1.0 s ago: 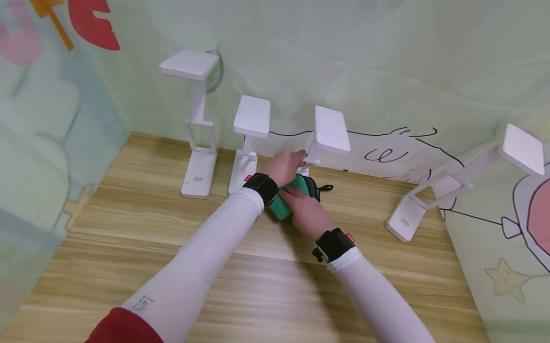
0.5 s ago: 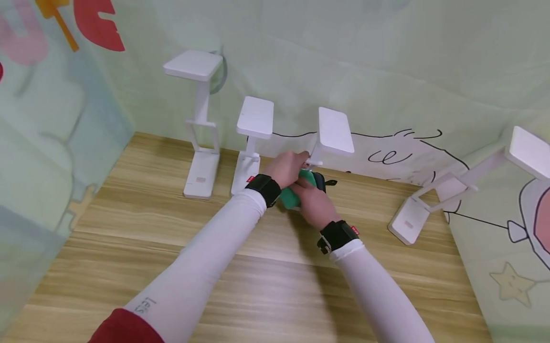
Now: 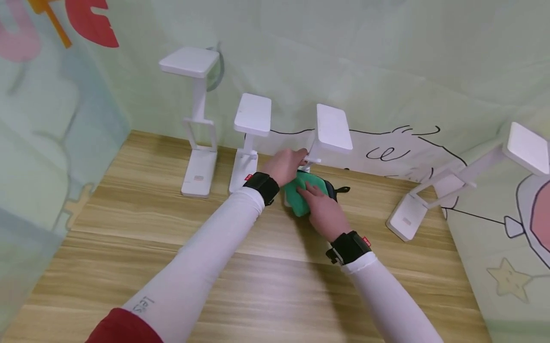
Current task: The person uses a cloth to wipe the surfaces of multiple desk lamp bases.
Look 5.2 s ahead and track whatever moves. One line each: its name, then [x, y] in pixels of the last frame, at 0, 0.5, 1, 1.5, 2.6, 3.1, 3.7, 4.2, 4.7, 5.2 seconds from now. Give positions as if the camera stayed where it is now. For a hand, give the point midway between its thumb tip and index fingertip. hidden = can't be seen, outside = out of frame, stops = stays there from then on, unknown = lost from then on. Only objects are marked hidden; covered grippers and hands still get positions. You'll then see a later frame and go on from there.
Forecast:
green cloth with black trim: [308, 192] [302, 208] [295, 194] [299, 185] [296, 207] [296, 189] [302, 186] [307, 202] [296, 201] [298, 186]
right hand: [311, 197] [304, 213] [292, 197] [300, 186] [297, 211] [293, 193] [301, 185] [311, 206] [296, 203] [298, 189]

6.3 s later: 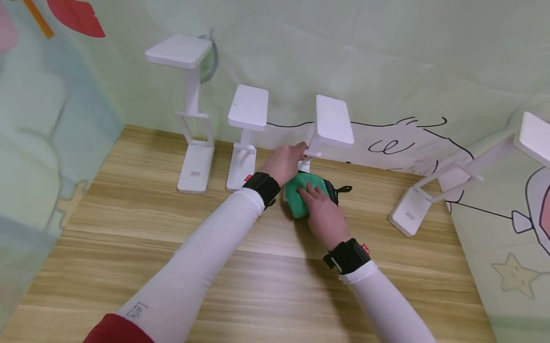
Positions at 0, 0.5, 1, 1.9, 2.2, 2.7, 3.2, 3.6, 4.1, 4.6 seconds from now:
green cloth with black trim: [308, 194] [295, 202] [297, 183] [305, 181] [309, 184] [307, 200] [293, 197] [296, 183] [299, 180] [305, 182]
right hand: [312, 197] [295, 206] [296, 188] [309, 184] [314, 189] [314, 204] [293, 200] [297, 189] [301, 183] [311, 188]

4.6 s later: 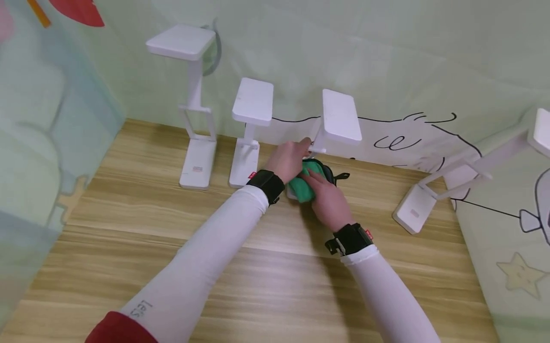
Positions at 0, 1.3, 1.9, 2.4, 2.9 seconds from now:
green cloth with black trim: [309, 179] [296, 189] [306, 179] [309, 191] [307, 201]
right hand: [315, 185] [295, 191] [311, 182] [315, 196] [316, 207]

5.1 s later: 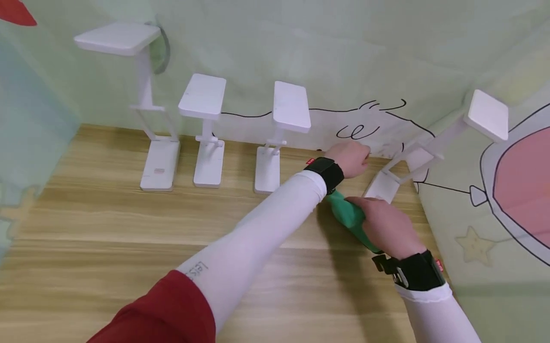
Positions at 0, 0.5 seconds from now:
green cloth with black trim: [352, 219] [368, 221]
left hand: [369, 163] [400, 152]
right hand: [360, 206] [379, 210]

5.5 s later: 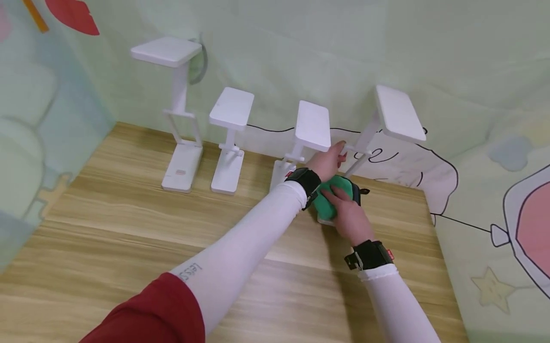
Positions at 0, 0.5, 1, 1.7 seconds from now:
green cloth with black trim: [334, 197] [336, 220] [336, 198] [337, 221]
right hand: [335, 201] [340, 227] [335, 203] [342, 228]

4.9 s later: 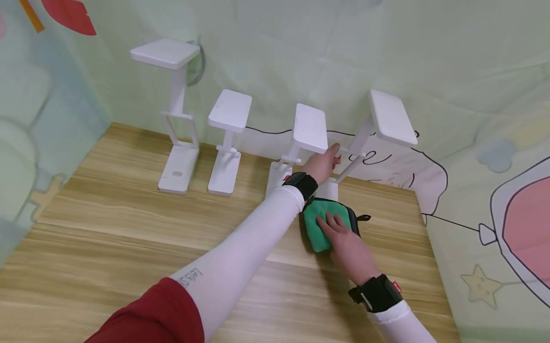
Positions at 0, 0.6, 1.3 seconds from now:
green cloth with black trim: [328, 223] [328, 196] [335, 218]
right hand: [334, 229] [326, 199] [341, 225]

